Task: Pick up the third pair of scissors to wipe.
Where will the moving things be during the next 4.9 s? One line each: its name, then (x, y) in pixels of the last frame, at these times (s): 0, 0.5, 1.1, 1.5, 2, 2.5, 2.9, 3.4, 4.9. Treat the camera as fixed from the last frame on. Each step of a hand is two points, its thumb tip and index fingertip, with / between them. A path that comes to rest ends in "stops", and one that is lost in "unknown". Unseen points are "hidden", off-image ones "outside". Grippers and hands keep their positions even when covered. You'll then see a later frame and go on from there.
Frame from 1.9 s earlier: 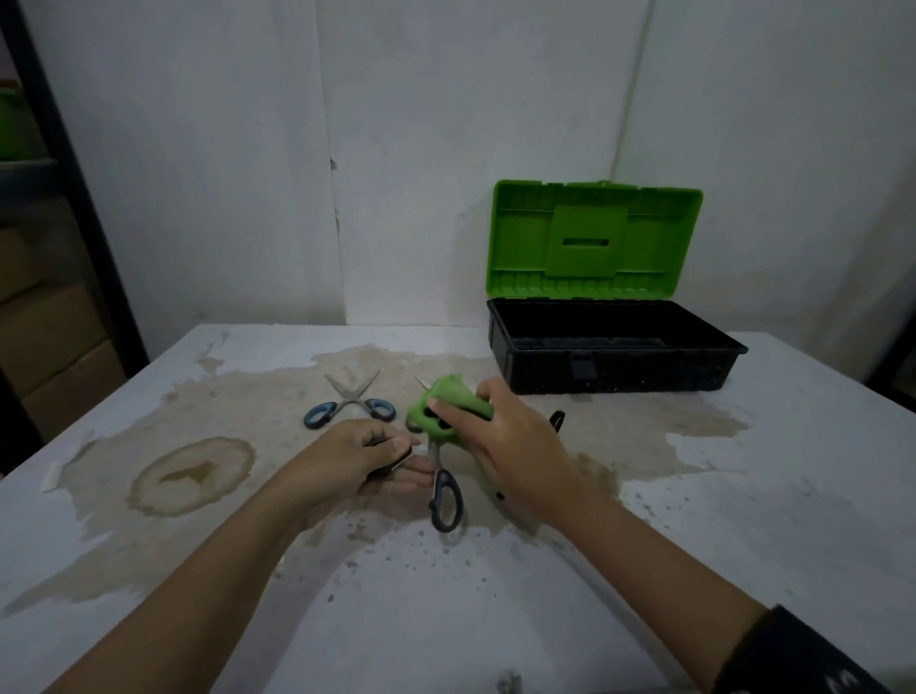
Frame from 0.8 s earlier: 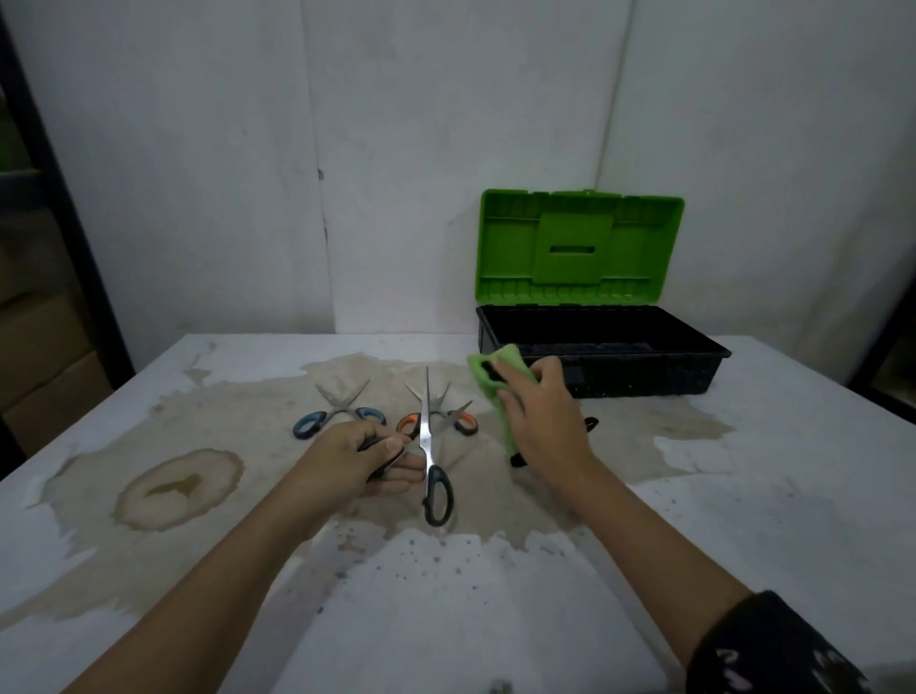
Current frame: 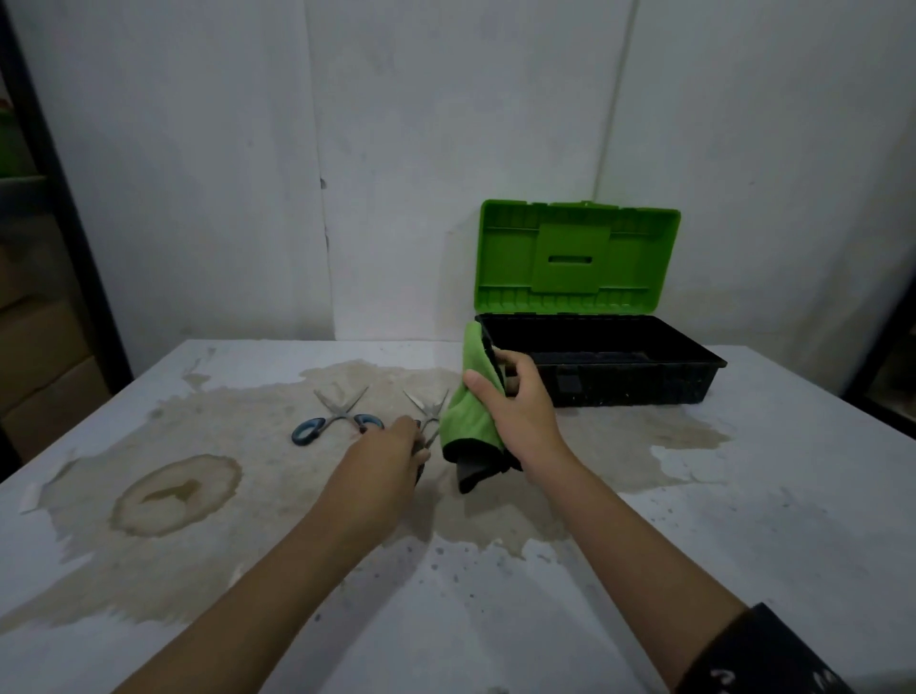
black-handled scissors: (425, 446) (434, 435) (459, 438) (447, 431) (436, 448) (444, 457) (444, 457) (440, 459) (436, 446)
green cloth with black trim: (475, 408) (498, 404) (519, 405) (523, 401) (504, 409) (456, 416) (486, 387) (492, 386) (482, 379)
left hand: (421, 438)/(416, 443) (453, 447)/(432, 421) (423, 434)/(437, 437) (409, 415)/(431, 428) (395, 430)/(419, 445) (407, 431)/(430, 434) (424, 457)/(434, 452) (417, 464)/(434, 457) (416, 450)/(433, 442)
right hand: (467, 369)/(486, 351) (490, 371)/(508, 353) (511, 373)/(524, 360) (518, 373)/(524, 330) (496, 404)/(497, 361) (453, 433)/(444, 397) (475, 377)/(476, 347) (483, 387)/(482, 359) (482, 384)/(475, 358)

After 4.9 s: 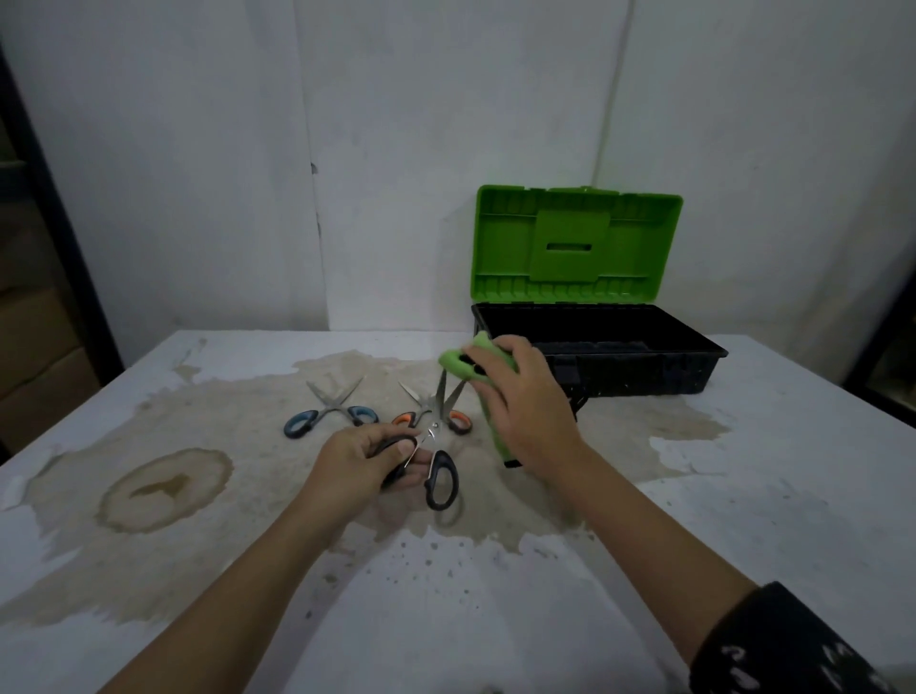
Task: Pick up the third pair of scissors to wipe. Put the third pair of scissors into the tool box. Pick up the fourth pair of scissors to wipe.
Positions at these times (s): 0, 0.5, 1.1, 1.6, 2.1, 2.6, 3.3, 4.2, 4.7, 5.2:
black-handled scissors: (429, 439) (436, 435) (437, 422) (480, 405) (549, 334) (559, 317) (583, 353) hidden hidden hidden
green cloth with black trim: (478, 371) (472, 380) (557, 427) (592, 479) (583, 477) (583, 477) (583, 477) (583, 477) (588, 482) (577, 472)
left hand: (409, 444)/(426, 436) (416, 438)/(431, 432) (418, 431)/(433, 430) (459, 408)/(473, 411) (537, 332)/(554, 346) (560, 315)/(559, 323) (592, 364)/(581, 366) (541, 317)/(542, 323) (423, 423)/(408, 411) (423, 422)/(398, 425)
right hand: (477, 376)/(470, 349) (472, 387)/(465, 355) (544, 408)/(549, 385) (567, 413)/(563, 412) (630, 351)/(628, 345) (614, 336)/(621, 357) (633, 332)/(642, 359) (605, 342)/(600, 349) (563, 461)/(569, 425) (560, 446)/(564, 417)

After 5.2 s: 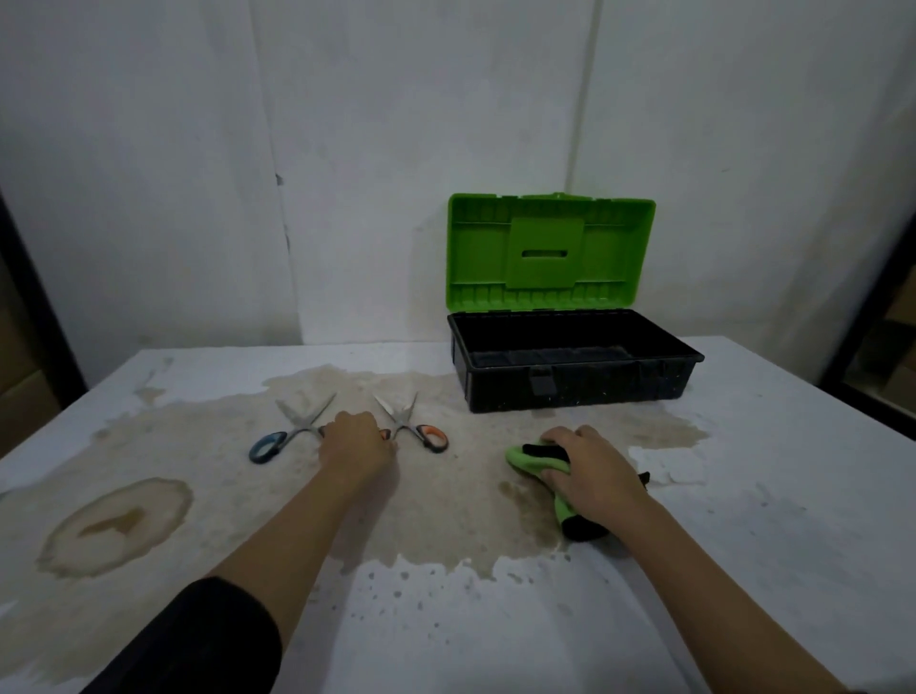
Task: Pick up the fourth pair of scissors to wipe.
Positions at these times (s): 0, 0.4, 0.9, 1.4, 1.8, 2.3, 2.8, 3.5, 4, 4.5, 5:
orange-and-black-handled scissors: (402, 425) (398, 423) (406, 436) (412, 445) (416, 443) (416, 434) (425, 447) (423, 454) (420, 447) (414, 443) (402, 438)
green cloth with black trim: (558, 484) (530, 466) (490, 419) (495, 403) (492, 399) (481, 387) (433, 413) (444, 390) (447, 384) (492, 389) (485, 379)
left hand: (397, 440)/(371, 444) (387, 435)/(380, 432) (381, 430)/(391, 440) (399, 438)/(403, 445) (397, 439)/(407, 442) (389, 435)/(403, 432) (396, 433)/(405, 433) (393, 449)/(407, 449) (391, 446)/(406, 446) (382, 441)/(397, 437) (371, 437)/(385, 433)
right hand: (537, 461)/(540, 430) (512, 440)/(513, 411) (480, 405)/(471, 372) (488, 406)/(476, 380) (487, 400)/(476, 377) (478, 395)/(468, 365) (442, 420)/(421, 400) (443, 399)/(427, 378) (447, 388)/(435, 367) (489, 391)/(479, 364) (482, 386)/(473, 359)

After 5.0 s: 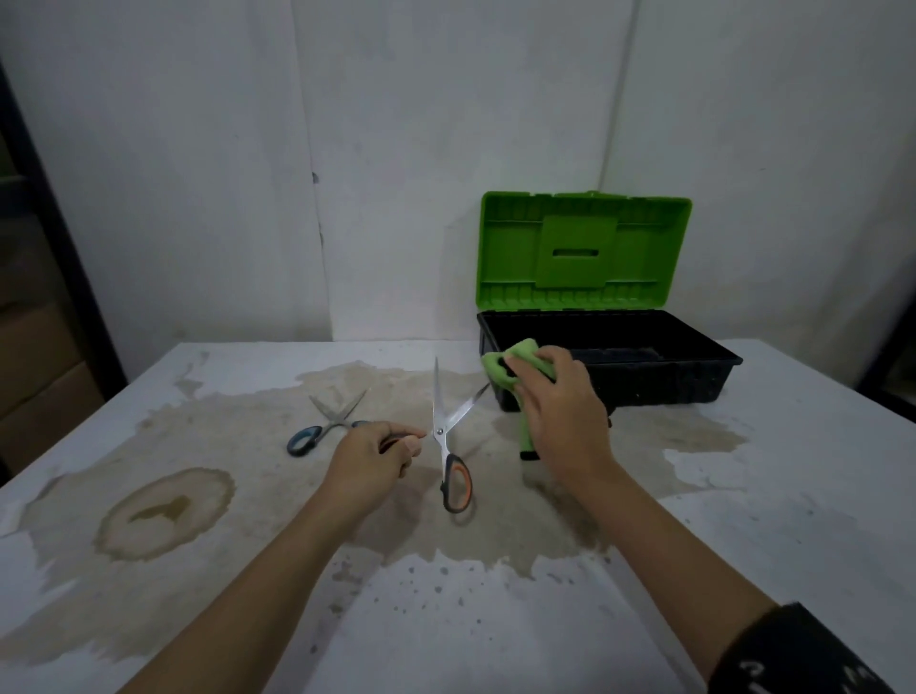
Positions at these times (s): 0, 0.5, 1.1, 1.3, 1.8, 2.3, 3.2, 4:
orange-and-black-handled scissors: (441, 435) (437, 434) (439, 434) (436, 431) (442, 420) (452, 418) (411, 419) (422, 441)
green cloth with black trim: (518, 379) (486, 357) (513, 413) (513, 416) (524, 417) (531, 403) (508, 409) (468, 406)
left hand: (410, 434)/(424, 430) (405, 431)/(421, 430) (410, 430)/(425, 428) (405, 425)/(422, 427) (422, 426)/(424, 412) (487, 450)/(438, 443) (419, 416)/(434, 416) (428, 433)/(423, 442)
right hand: (519, 385)/(511, 358) (491, 362)/(477, 338) (501, 381)/(499, 357) (492, 381)/(495, 365) (507, 379)/(509, 364) (516, 361)/(518, 348) (493, 379)/(490, 346) (476, 419)/(458, 397)

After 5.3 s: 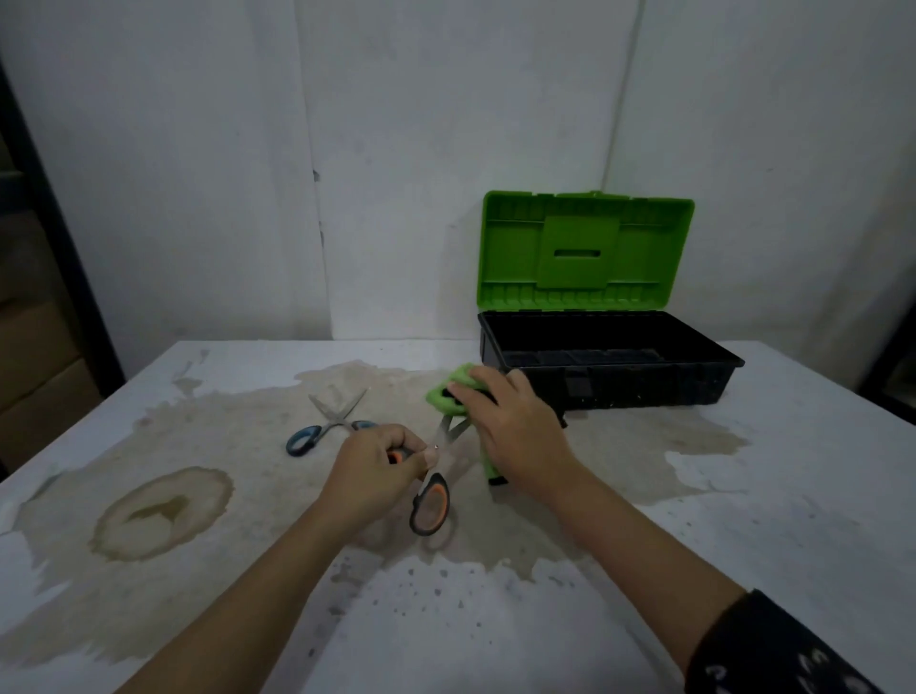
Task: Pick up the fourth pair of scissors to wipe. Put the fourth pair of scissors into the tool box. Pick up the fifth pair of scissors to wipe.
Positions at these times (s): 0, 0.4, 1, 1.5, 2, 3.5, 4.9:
orange-and-black-handled scissors: (434, 454) (441, 450) (451, 458) (474, 414) (564, 351) (631, 373) hidden
green cloth with black trim: (462, 401) (470, 407) (505, 392) (589, 483) (602, 490) (602, 490) (594, 482)
left hand: (438, 446)/(430, 462) (445, 438)/(439, 454) (449, 444)/(444, 463) (461, 399)/(472, 413) (556, 359)/(567, 356) (520, 339)/(517, 335) (342, 434)/(343, 426)
right hand: (476, 413)/(456, 385) (479, 419)/(461, 391) (519, 408)/(500, 379) (572, 428)/(570, 408) (584, 374)/(590, 380) (638, 371)/(656, 366) (577, 476)/(576, 431)

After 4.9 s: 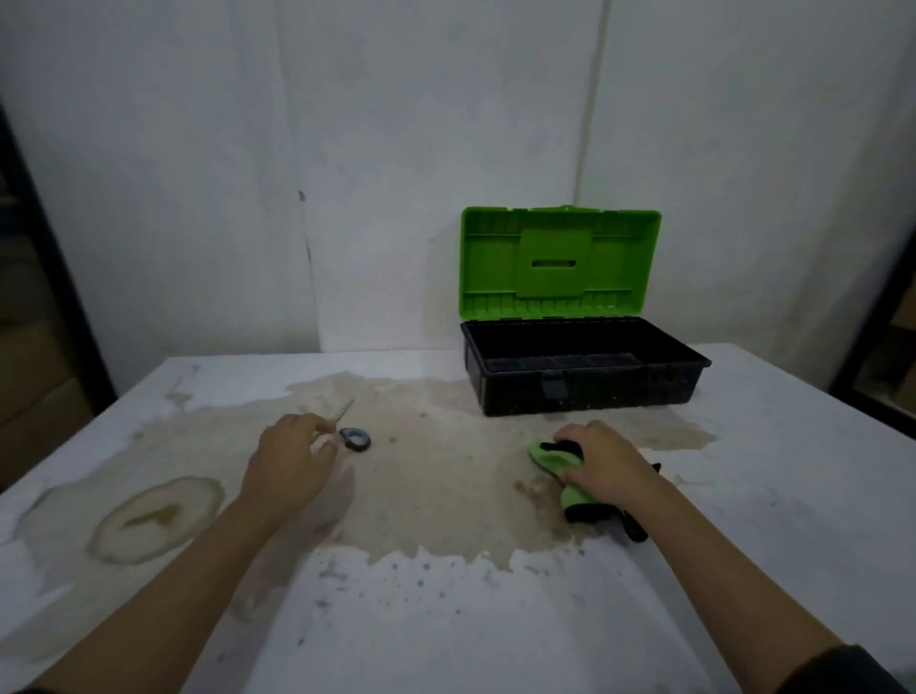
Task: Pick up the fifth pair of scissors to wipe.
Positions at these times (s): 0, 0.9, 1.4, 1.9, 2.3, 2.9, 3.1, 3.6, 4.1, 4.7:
blue-handled scissors: (332, 429) (332, 429) (348, 427) (411, 421) (415, 427) (411, 437) (406, 449) (408, 448) (404, 460) (411, 446)
green cloth with black trim: (575, 481) (457, 422) (480, 429) (440, 406) (489, 386) (451, 417) (477, 389) (437, 391) (448, 385) (445, 432)
left hand: (332, 440)/(333, 432) (309, 444)/(289, 446) (335, 414)/(320, 439) (404, 406)/(390, 418) (407, 417)/(391, 432) (403, 422)/(379, 437) (400, 435)/(377, 446) (408, 435)/(378, 447) (406, 445)/(372, 453) (409, 431)/(379, 441)
right hand: (555, 473)/(555, 431) (430, 404)/(446, 382) (459, 409)/(471, 386) (439, 420)/(424, 393) (480, 382)/(478, 361) (447, 430)/(436, 415) (472, 390)/(461, 371) (437, 401)/(418, 376) (437, 400)/(428, 372) (435, 434)/(419, 406)

